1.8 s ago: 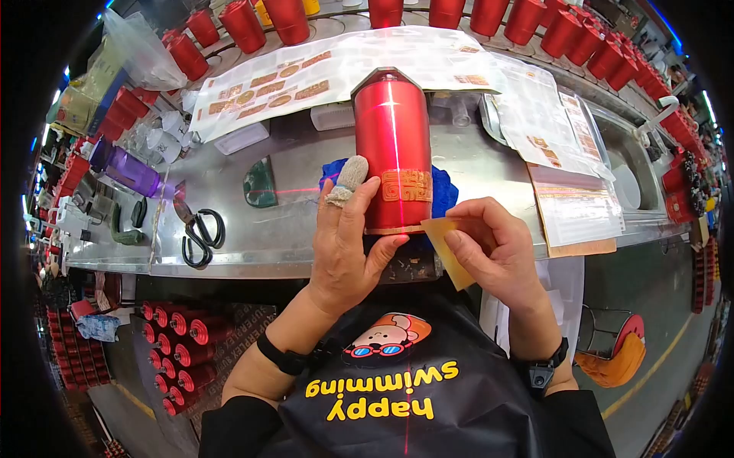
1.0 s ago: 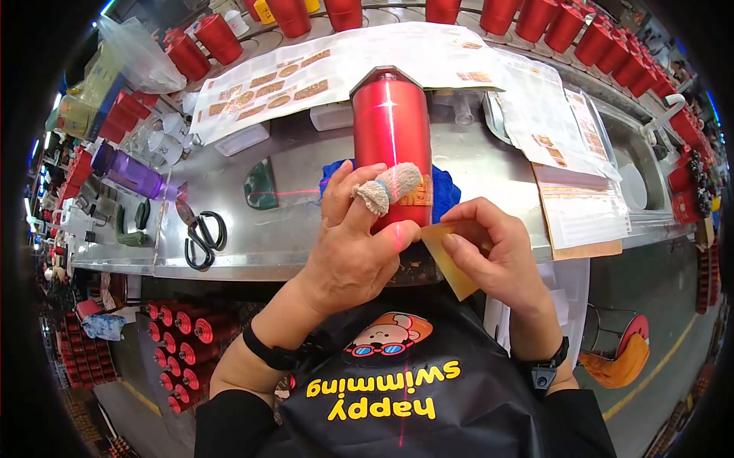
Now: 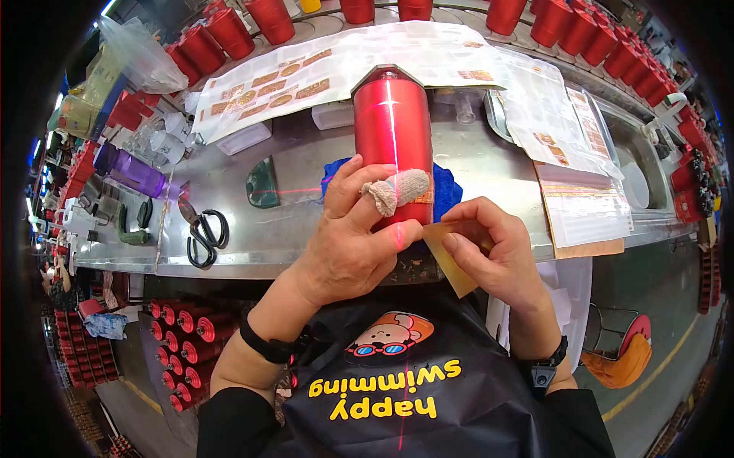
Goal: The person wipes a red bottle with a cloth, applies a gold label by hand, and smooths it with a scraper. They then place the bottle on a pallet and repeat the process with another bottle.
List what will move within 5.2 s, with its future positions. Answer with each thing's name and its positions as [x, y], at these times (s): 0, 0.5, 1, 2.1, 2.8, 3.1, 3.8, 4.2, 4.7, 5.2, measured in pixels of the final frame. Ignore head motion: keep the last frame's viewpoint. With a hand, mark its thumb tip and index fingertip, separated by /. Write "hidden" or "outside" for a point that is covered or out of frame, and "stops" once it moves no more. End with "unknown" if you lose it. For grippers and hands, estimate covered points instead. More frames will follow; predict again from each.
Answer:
left hand: [386, 237]/[409, 233] [391, 231]/[401, 225] [383, 229]/[388, 214] unknown
right hand: [448, 238]/[446, 220] [448, 239]/[446, 221] [447, 235]/[445, 219] [441, 242]/[439, 223] [442, 242]/[439, 224] [445, 240]/[442, 223] [445, 240]/[444, 223] [441, 239]/[439, 221] [450, 239]/[449, 222] [465, 227]/[465, 212]

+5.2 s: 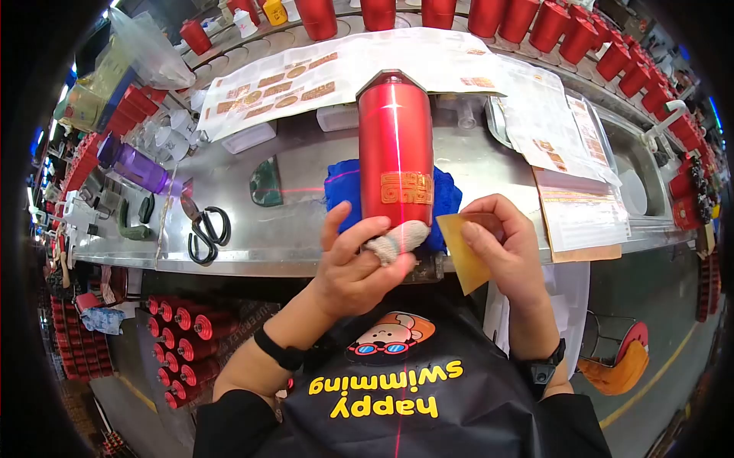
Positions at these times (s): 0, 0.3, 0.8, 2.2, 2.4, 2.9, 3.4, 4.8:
yellow scraper card: [464, 252] [451, 226] [403, 247] [417, 240] [419, 241] [561, 197] hidden hidden
left hand: [394, 263]/[401, 264] [368, 264]/[377, 259] [397, 226]/[386, 169] [405, 230]/[365, 157] [400, 234]/[356, 164] [405, 231]/[358, 164] [394, 233]/[345, 168] [405, 235]/[357, 155]
right hand: [463, 227]/[464, 213] [448, 237]/[450, 221] [419, 257]/[413, 251] [429, 253]/[429, 238] [430, 254]/[432, 239] [564, 189]/[562, 160] [610, 165]/[612, 167] [477, 103]/[486, 96]

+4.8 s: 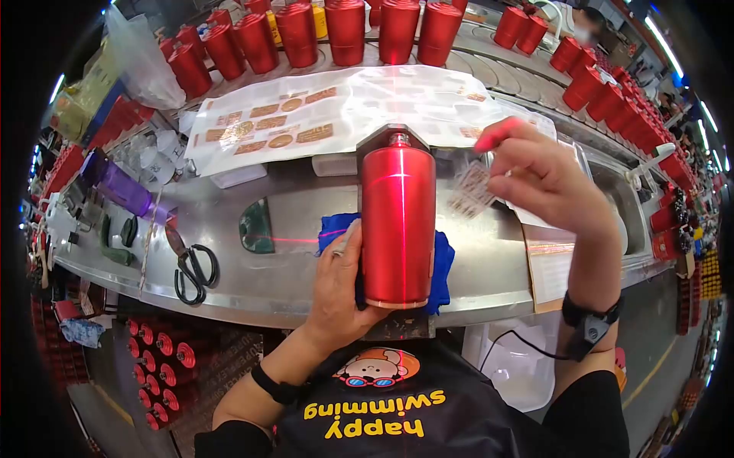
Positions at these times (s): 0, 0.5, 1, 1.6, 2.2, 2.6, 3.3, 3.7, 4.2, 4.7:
gold character label: [471, 189] [418, 215] [413, 206] [414, 217] [414, 217] [414, 217] [414, 217] [414, 217] [402, 194] [393, 194]
left hand: [404, 301]/[362, 223] [410, 246]/[356, 169] [406, 209]/[363, 155] unknown
right hand: [492, 189]/[501, 181] [422, 202]/[435, 194] [450, 208]/[448, 172] unknown

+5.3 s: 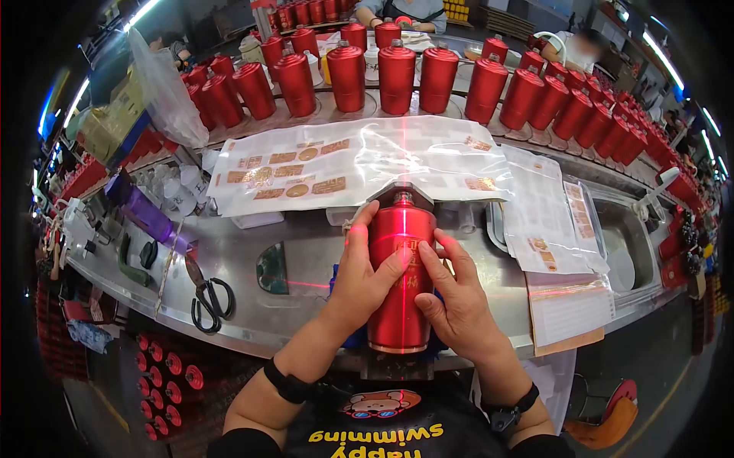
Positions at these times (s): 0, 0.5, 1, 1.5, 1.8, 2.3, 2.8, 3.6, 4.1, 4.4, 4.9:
yellow scraper card: hidden hidden hidden hidden [448, 297] [425, 312] [458, 291] [450, 267] stops
dark green scraper: [272, 270] [272, 270] [272, 270] [272, 270] [272, 270] [272, 270] [285, 275] [326, 291] [430, 293] [430, 302] [432, 315]
left hand: [406, 252]/[374, 207] [402, 259]/[370, 210] [398, 258]/[369, 210] [403, 264]/[368, 211] [399, 263]/[366, 213] [396, 266]/[363, 215] [309, 248]/[282, 223] [309, 276]/[318, 249] [388, 347]/[402, 307] [372, 284]/[355, 244] [367, 280]/[360, 253]
right hand: [411, 299]/[421, 246] [413, 297]/[423, 245] [409, 295]/[417, 243] [443, 279]/[458, 233] [449, 281]/[459, 266] [426, 294]/[435, 286] [462, 276]/[467, 263] [399, 331]/[390, 309] [425, 321]/[419, 284] [433, 311]/[432, 275] [437, 325]/[441, 297]

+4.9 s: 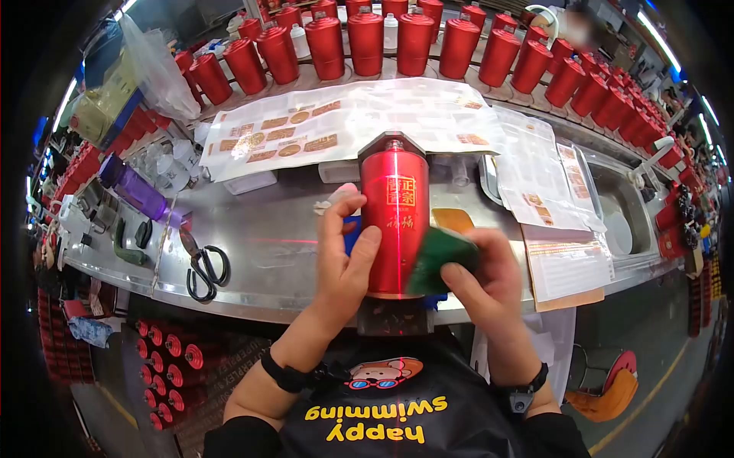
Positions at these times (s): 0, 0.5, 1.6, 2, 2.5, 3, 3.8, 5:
dark green scraper: [440, 261] [416, 253] [427, 268] [426, 266] [427, 269] [429, 270] [429, 268] [424, 265]
left hand: [371, 228]/[361, 202] [395, 273]/[398, 271] [387, 220]/[364, 186] unknown
right hand: [447, 269]/[450, 239] [449, 269]/[458, 214] [420, 252]/[424, 234] stops

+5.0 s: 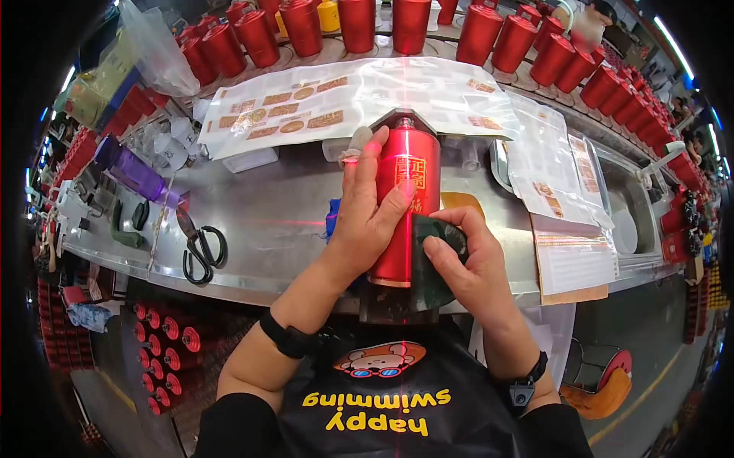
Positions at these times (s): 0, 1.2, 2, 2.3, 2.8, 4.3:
red bottle: [405, 204] [407, 206] [402, 206] [402, 204] [403, 204] [347, 240]
dark green scraper: [437, 259] [440, 264] [432, 178] [427, 145] [439, 136] hidden
left hand: [408, 185]/[380, 134] [412, 191]/[382, 136] [406, 301]/[363, 203] [404, 290]/[363, 205] [406, 290]/[367, 210] [336, 140]/[342, 153]
right hand: [427, 243]/[434, 222] [428, 245]/[436, 224] [425, 136]/[418, 126] [425, 176]/[432, 152] [444, 139]/[440, 124] [416, 38]/[416, 40]

